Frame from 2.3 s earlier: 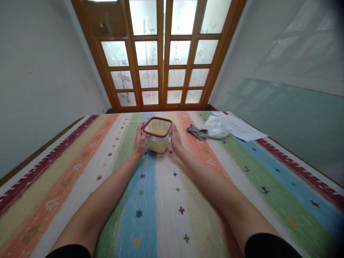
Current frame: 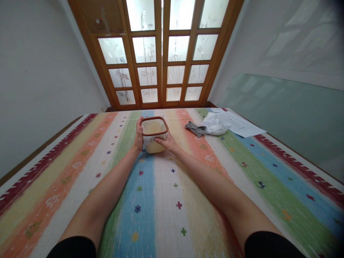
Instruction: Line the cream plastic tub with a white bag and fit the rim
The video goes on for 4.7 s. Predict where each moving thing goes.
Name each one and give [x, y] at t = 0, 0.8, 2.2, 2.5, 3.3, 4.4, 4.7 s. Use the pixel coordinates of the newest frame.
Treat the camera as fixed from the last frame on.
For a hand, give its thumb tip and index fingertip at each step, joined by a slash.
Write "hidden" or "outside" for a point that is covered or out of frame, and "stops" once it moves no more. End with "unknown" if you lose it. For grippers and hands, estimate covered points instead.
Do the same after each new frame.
cream plastic tub: [155, 138] [156, 136] [154, 132] [154, 132] [158, 133] [163, 132] [178, 119]
brown square rim: [154, 126] [156, 124] [154, 122] [154, 121] [157, 122] [163, 120] [181, 107]
thin white plastic bag: [154, 139] [156, 136] [154, 133] [154, 132] [158, 134] [162, 131] [176, 115]
grey cloth: [196, 129] [196, 129] [196, 129] [196, 129] [190, 130] [202, 140] [202, 140]
left hand: [140, 127]/[143, 117] [155, 138]/[143, 116] [147, 134]/[136, 117] [154, 132]/[145, 119] [156, 140]/[152, 130] [158, 143]/[157, 132] [159, 146]/[158, 133]
right hand: [155, 139]/[160, 121] [164, 134]/[165, 111] unknown

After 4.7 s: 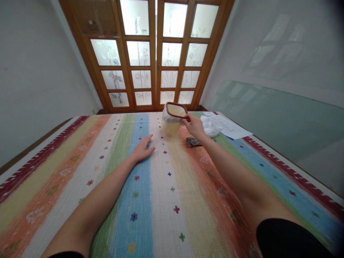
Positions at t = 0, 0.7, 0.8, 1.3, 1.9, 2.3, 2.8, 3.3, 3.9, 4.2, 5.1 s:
cream plastic tub: [174, 122] [188, 122] stops
brown square rim: [177, 110] [191, 112] stops
thin white plastic bag: [172, 118] [188, 118] stops
left hand: [155, 149]/[154, 136] [153, 147]/[154, 140] [153, 147]/[154, 140] [149, 144]/[150, 141] [152, 153]/[151, 144] [152, 153]/[151, 145] [150, 154]/[152, 145] [153, 157]/[153, 146] [153, 157]/[153, 147] [153, 158]/[153, 147] [155, 159]/[154, 147]
right hand: [183, 120]/[183, 120] [198, 118]/[198, 117] [200, 118]/[199, 117] [175, 128]/[173, 125] [155, 153]/[155, 145] [156, 154]/[154, 146] [158, 154]/[155, 147] [157, 158]/[156, 147] stops

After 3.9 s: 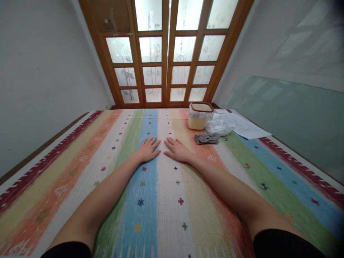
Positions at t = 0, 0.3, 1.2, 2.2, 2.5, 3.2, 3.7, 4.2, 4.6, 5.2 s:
cream plastic tub: [199, 118] [199, 118] [199, 118] [199, 118] [199, 118] [199, 118] [199, 118] [198, 118] [181, 123] [169, 128]
brown square rim: [202, 108] [202, 108] [202, 108] [202, 108] [202, 108] [202, 108] [202, 108] [201, 107] [184, 111] [169, 117]
thin white plastic bag: [200, 115] [200, 115] [200, 115] [200, 115] [200, 115] [200, 115] [200, 115] [197, 115] [181, 119] [169, 126]
left hand: [160, 151]/[160, 141] [160, 152]/[160, 142] [162, 153]/[161, 141] [160, 150]/[160, 140] [160, 150]/[161, 140] [159, 147]/[160, 142] stops
right hand: [164, 153]/[164, 142] [164, 153]/[164, 142] [164, 152]/[162, 142] [162, 152]/[162, 140] [162, 152]/[162, 141] [163, 152]/[162, 142] [207, 116]/[206, 112] [207, 115]/[208, 110] [190, 117]/[191, 115] [205, 124]/[207, 121]

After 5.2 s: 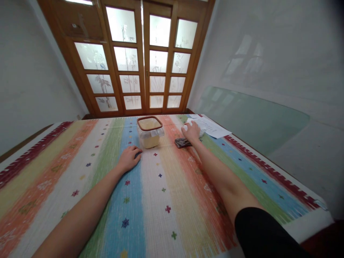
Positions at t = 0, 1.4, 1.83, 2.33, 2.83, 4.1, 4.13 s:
brown square rim: [149, 124] [147, 124] [147, 124] [145, 124] [144, 114] [111, 122] [110, 126]
thin white plastic bag: [150, 133] [146, 134] [142, 135] [143, 135] [143, 134] [138, 134] [138, 134]
bulky crumpled white plastic bag: [195, 129] [174, 130] stops
left hand: [140, 155]/[142, 153] [139, 152]/[139, 140] [143, 140]/[133, 127] unknown
right hand: [182, 129]/[184, 126] [152, 128]/[151, 127] [145, 131]/[146, 132] [143, 131]/[144, 133] [145, 117]/[144, 118] [143, 132]/[141, 126] [143, 132]/[141, 127]

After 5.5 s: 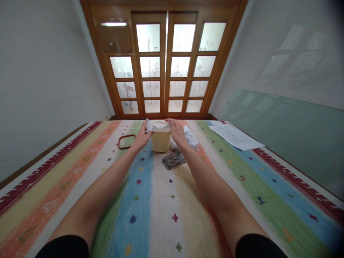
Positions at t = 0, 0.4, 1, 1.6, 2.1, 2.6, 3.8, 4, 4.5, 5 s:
brown square rim: [127, 142] [127, 142] [127, 142] [127, 142] [127, 142] [127, 142] [127, 142] [127, 142] [128, 140] [118, 152]
thin white plastic bag: [159, 127] [161, 128] [164, 131] [161, 133] [156, 137] hidden [120, 157] [109, 158] [109, 158] [117, 158]
left hand: [154, 131]/[149, 120] [152, 122]/[153, 122] [154, 127]/[154, 130] [148, 120]/[153, 123] [154, 130]/[153, 127] unknown
right hand: [171, 120]/[165, 121] [181, 118]/[175, 119] [172, 125]/[174, 128] [169, 125]/[172, 124] [163, 132]/[162, 133] [164, 135]/[162, 122] [135, 133]/[135, 132] [129, 141]/[129, 136] [131, 147]/[129, 147] [122, 163]/[120, 162]

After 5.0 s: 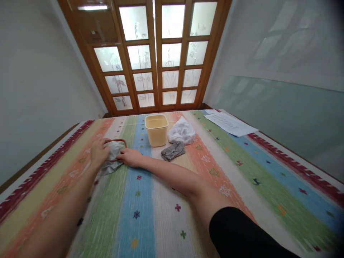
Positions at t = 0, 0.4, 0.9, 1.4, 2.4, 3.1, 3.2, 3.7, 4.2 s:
brown square rim: [114, 150] [113, 150] [100, 148] stops
thin white plastic bag: [112, 157] [89, 157] stops
bulky crumpled white plastic bag: [182, 132] [182, 132] [181, 129] [180, 131] [182, 133] [181, 133] [181, 133] [181, 141] [177, 148]
grey cloth: [173, 151] [173, 151] [173, 151] [168, 151] [136, 148] [121, 145] stops
left hand: [107, 147]/[110, 141] [113, 148]/[114, 147] [155, 155]/[160, 152] [160, 160]/[165, 157] [133, 146]/[134, 140] [140, 145]/[142, 142] [144, 146]/[146, 144] [171, 138]/[173, 133] [171, 133]/[171, 137]
right hand: [119, 160]/[118, 159] [162, 144]/[159, 144] [180, 138]/[180, 133] [188, 125]/[188, 122] [194, 129]/[194, 127] [183, 135]/[183, 133] [183, 133]/[183, 131] [183, 129]/[180, 134] [180, 129]/[179, 134]

